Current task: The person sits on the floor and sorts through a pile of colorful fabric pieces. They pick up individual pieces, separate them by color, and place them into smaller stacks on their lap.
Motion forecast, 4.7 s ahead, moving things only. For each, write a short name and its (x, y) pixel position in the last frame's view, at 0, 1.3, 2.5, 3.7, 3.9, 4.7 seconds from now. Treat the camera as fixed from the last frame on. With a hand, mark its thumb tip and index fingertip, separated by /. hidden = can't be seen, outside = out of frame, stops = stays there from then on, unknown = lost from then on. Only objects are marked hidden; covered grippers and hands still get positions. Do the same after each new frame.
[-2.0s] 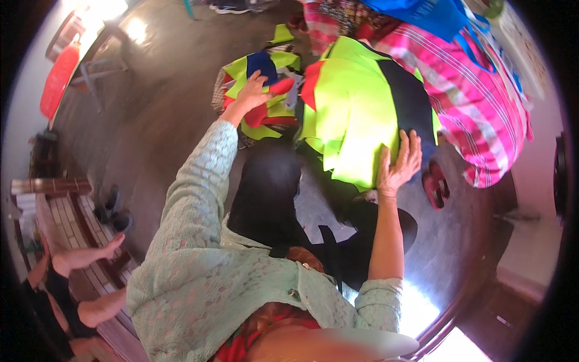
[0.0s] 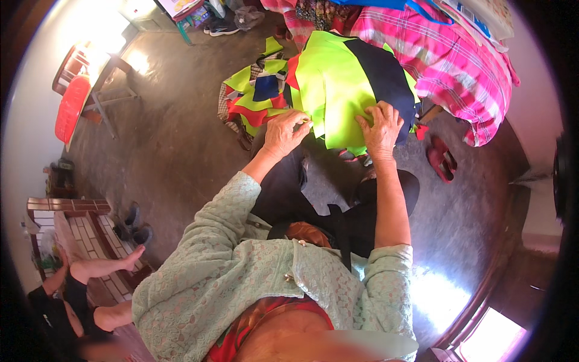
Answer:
navy fabric piece: (387, 80) (387, 79) (345, 105) (243, 86) (244, 61) (256, 72)
small neon yellow fabric piece: (318, 104) (311, 120) (301, 138) (230, 99) (226, 75) (240, 82)
left hand: (309, 124)/(305, 119) (310, 130)/(313, 116) (318, 126)/(319, 121) (220, 81)/(220, 79) (221, 65)/(220, 65) (326, 70)/(319, 54)
right hand: (359, 120)/(369, 110) (384, 116)/(392, 109) (328, 137)/(328, 131) (344, 121)/(358, 101) (340, 122)/(355, 100) (339, 121)/(353, 100)

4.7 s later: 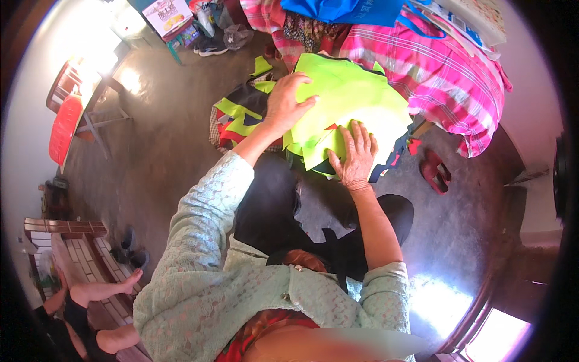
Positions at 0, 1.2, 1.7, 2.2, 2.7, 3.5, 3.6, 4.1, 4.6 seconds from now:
large neon yellow fabric piece: (339, 91) (314, 60) (231, 93) (170, 127) (233, 135) (242, 142) stops
red fabric piece: (280, 100) (280, 100) (280, 100) (280, 100) (280, 100) (320, 94) (320, 95) (321, 97) (332, 82)
left hand: (315, 98)/(307, 81) (316, 60)/(316, 61) (197, 89)/(207, 81) (152, 120)/(156, 113) (261, 131)/(255, 120) (324, 129)/(321, 109) (327, 131)/(324, 111) (324, 126)/(323, 116) (314, 98)/(313, 99)
right hand: (330, 150)/(344, 127) (329, 149)/(341, 126) (331, 148)/(344, 125) (333, 149)/(347, 126) (331, 151)/(345, 128) (341, 143)/(360, 121) (343, 139)/(362, 118) (382, 123)/(381, 117) (392, 129)/(382, 117)

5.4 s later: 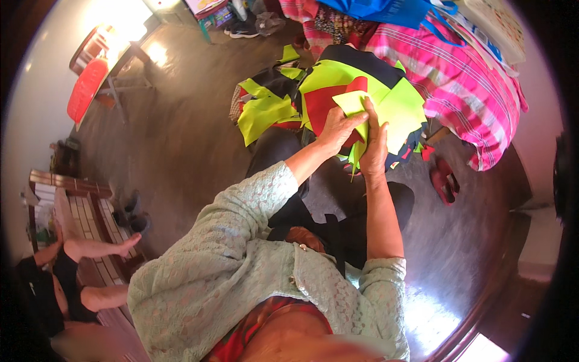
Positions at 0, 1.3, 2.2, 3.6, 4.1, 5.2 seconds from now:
red fabric piece: (330, 106) (285, 101) (286, 93) stops
pointed neon yellow fabric piece: (355, 109) (273, 82) hidden hidden hidden hidden
bunch of neon yellow fabric scraps: (339, 77) (339, 77) (339, 77) (339, 77) (339, 77) (342, 90)
left hand: (366, 115)/(366, 103) (269, 82)/(262, 81) (302, 122)/(301, 114) (299, 124)/(299, 119) (303, 122)/(299, 115) (332, 94)/(332, 92)
right hand: (389, 122)/(368, 100) (338, 135)/(351, 115) (359, 130)/(378, 107) (414, 125)/(402, 119) (421, 130)/(411, 118) (414, 127)/(400, 118)

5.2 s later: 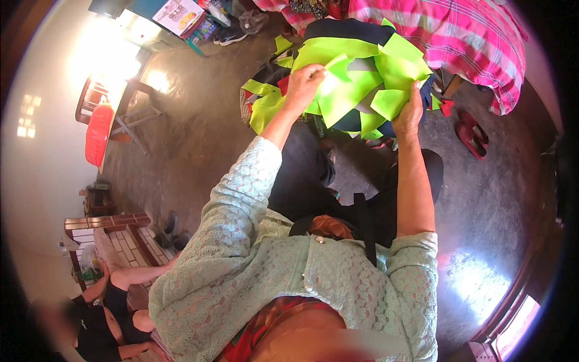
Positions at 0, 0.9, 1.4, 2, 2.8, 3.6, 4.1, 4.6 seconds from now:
bunch of neon yellow fabric scraps: (330, 65) (308, 15) (340, 48) (315, 38) (249, 46) (238, 50) (272, 103) (272, 103)
left hand: (324, 72)/(323, 69) (310, 16)/(307, 16) (360, 62)/(351, 52) (299, 37)/(304, 37) (218, 38)/(224, 33) (216, 41)/(214, 35) (282, 124)/(281, 116) (328, 89)/(333, 83)
right hand: (418, 81)/(402, 76) (418, 82)/(401, 76) (418, 82)/(401, 75) (418, 82)/(404, 75) (419, 83)/(405, 76) (430, 88)/(420, 82) (426, 88)/(413, 82) (364, 95)/(367, 80)

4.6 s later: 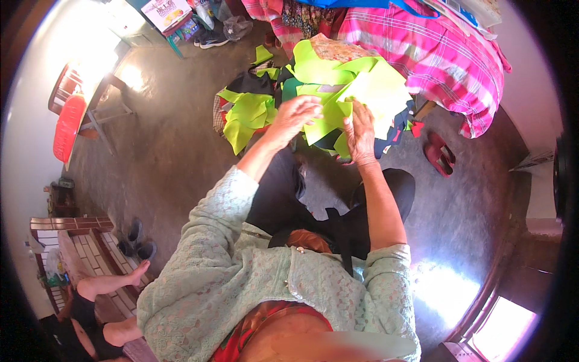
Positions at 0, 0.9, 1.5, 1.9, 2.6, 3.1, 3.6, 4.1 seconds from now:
long neon yellow fabric piece: (378, 95) (368, 101) (355, 112) (293, 129) (230, 100) (238, 86) (257, 96) (257, 96)
left hand: (315, 108)/(319, 102) (345, 108)/(330, 94) (335, 102)/(337, 86) (274, 106)/(281, 86) (200, 69)/(198, 63) (227, 88)/(223, 84) (248, 111)/(247, 108) (325, 76)/(317, 63)
right hand: (348, 116)/(351, 102) (370, 110)/(395, 103) (374, 107)/(391, 95) (359, 110)/(372, 94) (358, 116)/(377, 97) (355, 120)/(376, 101) (350, 116)/(372, 97) (349, 115)/(369, 97)

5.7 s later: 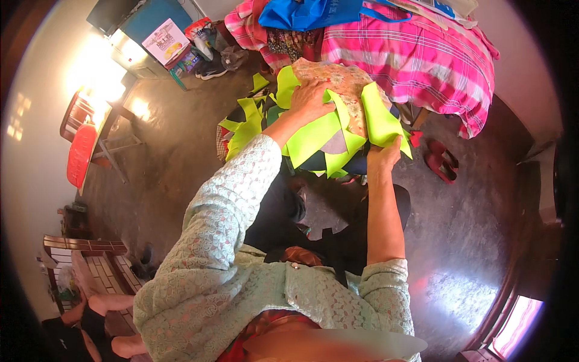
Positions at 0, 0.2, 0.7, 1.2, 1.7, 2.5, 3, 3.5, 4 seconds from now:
triangular neon yellow fabric piece: (382, 119) (382, 119) (391, 123) (414, 128) (344, 122) (314, 130) (202, 134) (205, 106) (245, 145)
peach floral fabric piece: (344, 86) (344, 86) (342, 82) (346, 111) (327, 102) (323, 133) (209, 138) (209, 111) (243, 133)
left hand: (330, 105)/(328, 85) (334, 105)/(338, 85) (341, 107)/(352, 101) (325, 138)/(336, 132) (323, 135)/(316, 132) (300, 113)/(304, 103) (184, 124)/(189, 116) (197, 101)/(200, 96) (249, 173)/(251, 174)
right hand: (403, 135)/(394, 127) (403, 133)/(395, 126) (412, 134)/(405, 125) (418, 130)/(423, 114) (380, 122)/(374, 108) (404, 124)/(387, 113) (402, 123)/(386, 114) (405, 125)/(389, 117) (399, 123)/(389, 118)

